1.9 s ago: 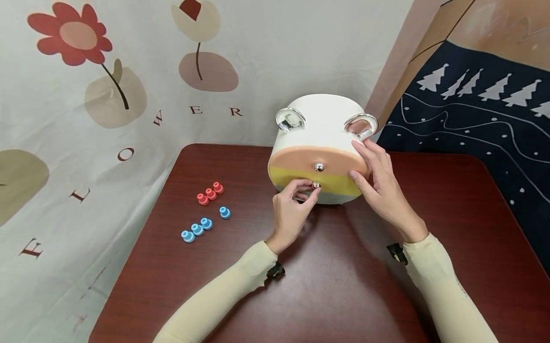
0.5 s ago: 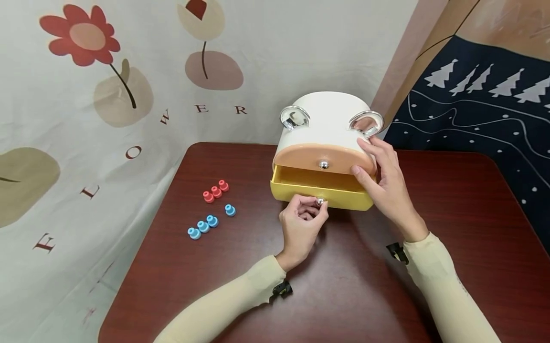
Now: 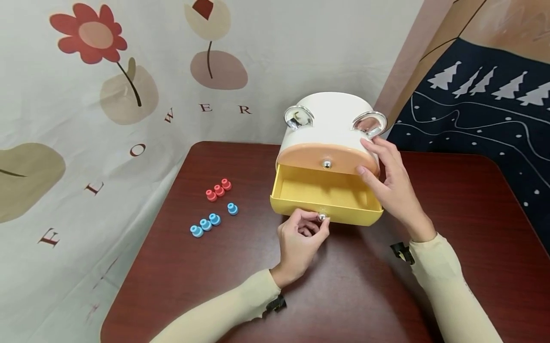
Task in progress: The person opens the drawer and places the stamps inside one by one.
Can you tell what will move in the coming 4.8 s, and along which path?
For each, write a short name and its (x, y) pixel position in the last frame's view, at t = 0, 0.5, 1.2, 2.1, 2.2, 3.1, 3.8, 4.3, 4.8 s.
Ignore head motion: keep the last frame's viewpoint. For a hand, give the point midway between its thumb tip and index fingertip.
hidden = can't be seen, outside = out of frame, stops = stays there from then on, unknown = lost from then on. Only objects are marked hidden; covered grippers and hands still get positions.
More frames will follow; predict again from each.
left hand: (317, 221) (315, 231) (308, 232) (258, 218) (249, 213) (231, 201) (226, 208) (226, 210) (232, 211)

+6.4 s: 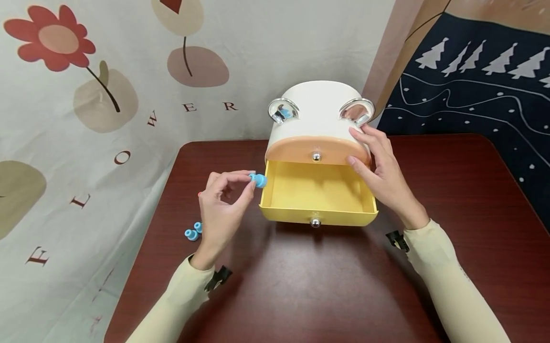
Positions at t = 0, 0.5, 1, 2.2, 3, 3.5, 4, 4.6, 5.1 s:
small blue stamp: (259, 180) (280, 178) (287, 182) (288, 187) stops
left hand: (245, 181) (269, 177) (278, 180) (277, 182) (253, 189) (237, 198) (222, 206) (205, 214) (197, 221)

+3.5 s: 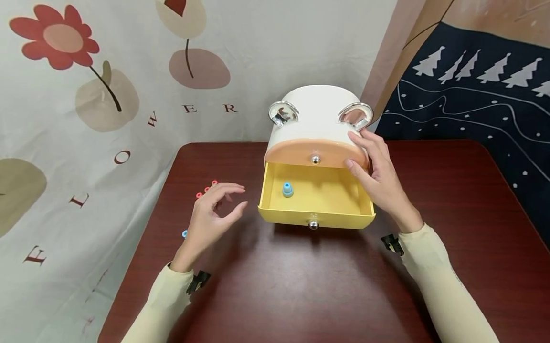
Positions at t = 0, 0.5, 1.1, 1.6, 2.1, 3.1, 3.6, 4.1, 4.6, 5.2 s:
small blue stamp: (207, 221) (207, 221) (207, 221) (207, 221) (207, 221) (216, 217) (216, 218) (214, 215) (223, 207) (237, 195)
left hand: (236, 198) (221, 207) (204, 215) (196, 221) (195, 224) (205, 219) (204, 218) (202, 215) (211, 208) (224, 197)

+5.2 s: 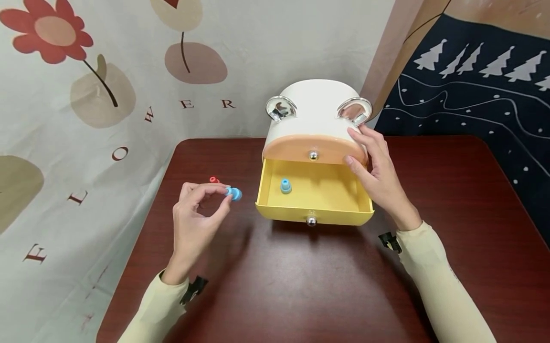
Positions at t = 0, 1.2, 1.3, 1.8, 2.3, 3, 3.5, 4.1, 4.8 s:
small blue stamp: (234, 193) (285, 177) (290, 178) (299, 178) (307, 185) stops
left hand: (221, 195) (275, 177) (278, 177) (288, 178) (298, 184) (295, 187) (286, 186) (260, 191) (219, 213)

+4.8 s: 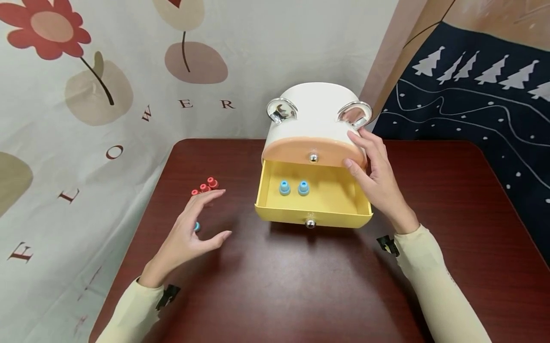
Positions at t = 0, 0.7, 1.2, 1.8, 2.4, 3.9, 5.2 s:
small blue stamp: (197, 227) (197, 227) (193, 226) (195, 227) (199, 221) (275, 179) (326, 186)
left hand: (218, 214) (190, 225) (182, 229) (184, 229) (188, 222) (264, 178) (318, 185)

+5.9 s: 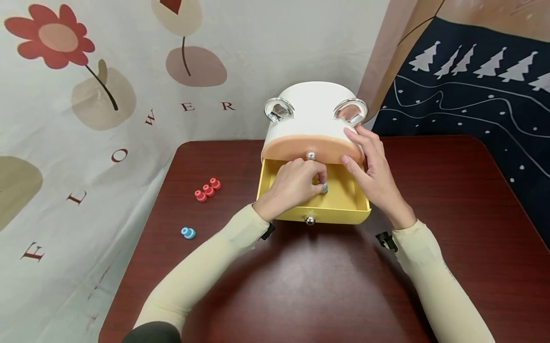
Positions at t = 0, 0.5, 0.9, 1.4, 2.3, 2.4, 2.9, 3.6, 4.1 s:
left hand: (317, 187) (312, 183) (292, 181) (266, 182) (219, 207) (212, 210) (188, 224) (177, 234) (177, 234)

